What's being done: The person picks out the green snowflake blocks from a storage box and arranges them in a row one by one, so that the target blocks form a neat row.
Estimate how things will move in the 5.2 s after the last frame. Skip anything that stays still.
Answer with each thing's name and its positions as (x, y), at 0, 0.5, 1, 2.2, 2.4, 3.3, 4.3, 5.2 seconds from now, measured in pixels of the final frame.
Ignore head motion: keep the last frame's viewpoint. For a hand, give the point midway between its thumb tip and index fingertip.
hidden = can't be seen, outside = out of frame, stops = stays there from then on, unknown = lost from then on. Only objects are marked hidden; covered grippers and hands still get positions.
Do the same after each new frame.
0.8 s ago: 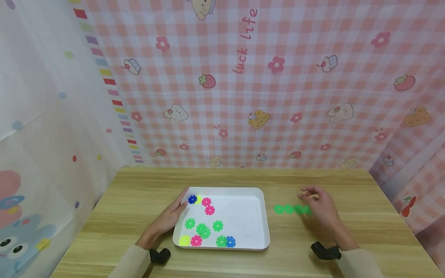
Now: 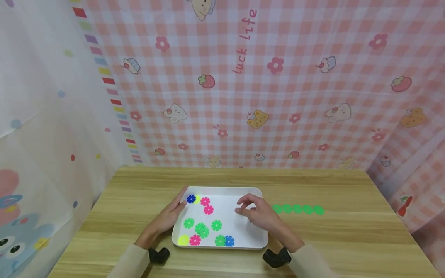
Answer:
green snowflake block: (216, 225) (216, 225) (217, 225) (219, 222) (221, 219) (263, 199) (329, 200) (330, 208)
right hand: (235, 204) (217, 217) (215, 220) (219, 218) (221, 214) (260, 195) (324, 193) (325, 201)

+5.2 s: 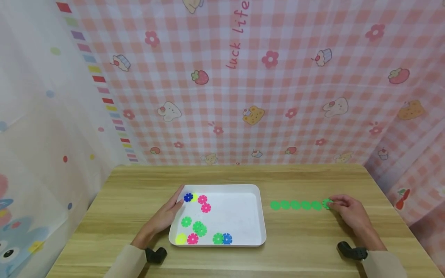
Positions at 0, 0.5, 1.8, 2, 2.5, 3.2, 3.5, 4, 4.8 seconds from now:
green snowflake block: (218, 239) (218, 239) (218, 239) (218, 239) (218, 239) (218, 239) (217, 239) (219, 237) (223, 227)
right hand: (322, 197) (323, 197) (274, 192) (256, 199) (222, 218) (215, 229) (215, 234) (217, 233) (221, 222)

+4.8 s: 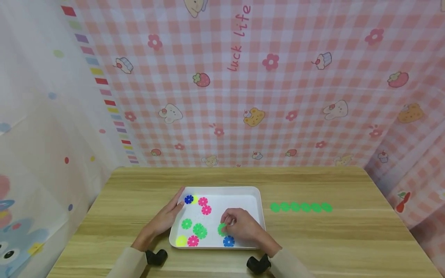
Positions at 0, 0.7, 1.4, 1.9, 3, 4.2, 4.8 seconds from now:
green snowflake block: (223, 229) (243, 215) (283, 204) (315, 204) (338, 205) stops
right hand: (221, 224) (240, 209) (280, 197) (310, 196) (332, 200) (334, 201) (330, 195)

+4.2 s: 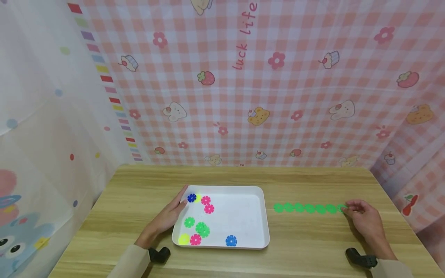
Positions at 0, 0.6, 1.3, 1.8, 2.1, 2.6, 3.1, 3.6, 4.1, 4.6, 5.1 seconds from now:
green snowflake block: (204, 231) (204, 231) (204, 231) (204, 231) (204, 231) (204, 231) (204, 230) (207, 226) (216, 221) (235, 210) (262, 204)
right hand: (338, 202) (335, 196) (257, 189) (214, 207) (204, 218) (204, 228) (206, 227) (207, 222) (215, 214) (234, 204) (260, 199)

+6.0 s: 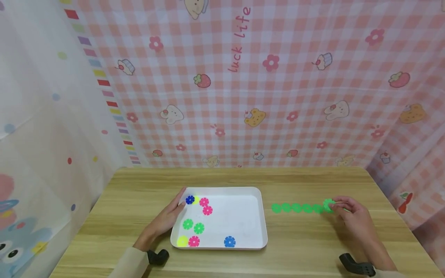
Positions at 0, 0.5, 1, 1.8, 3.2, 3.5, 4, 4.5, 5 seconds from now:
green snowflake block: (329, 205) (349, 206) stops
right hand: (324, 198) (342, 199) (346, 201) (348, 202) (288, 183) (262, 186) (225, 201) (200, 217) (198, 223)

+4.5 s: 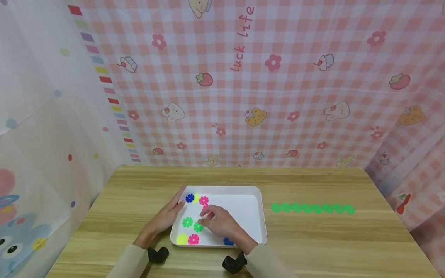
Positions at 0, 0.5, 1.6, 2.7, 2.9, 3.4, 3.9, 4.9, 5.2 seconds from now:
green snowflake block: (198, 227) (199, 226) (201, 225) (217, 212) (224, 209) (246, 202) (272, 197) (341, 204) (356, 204)
right hand: (200, 215) (198, 222) (201, 222) (216, 206) (224, 203) (245, 196) (269, 190) (334, 195) (348, 198)

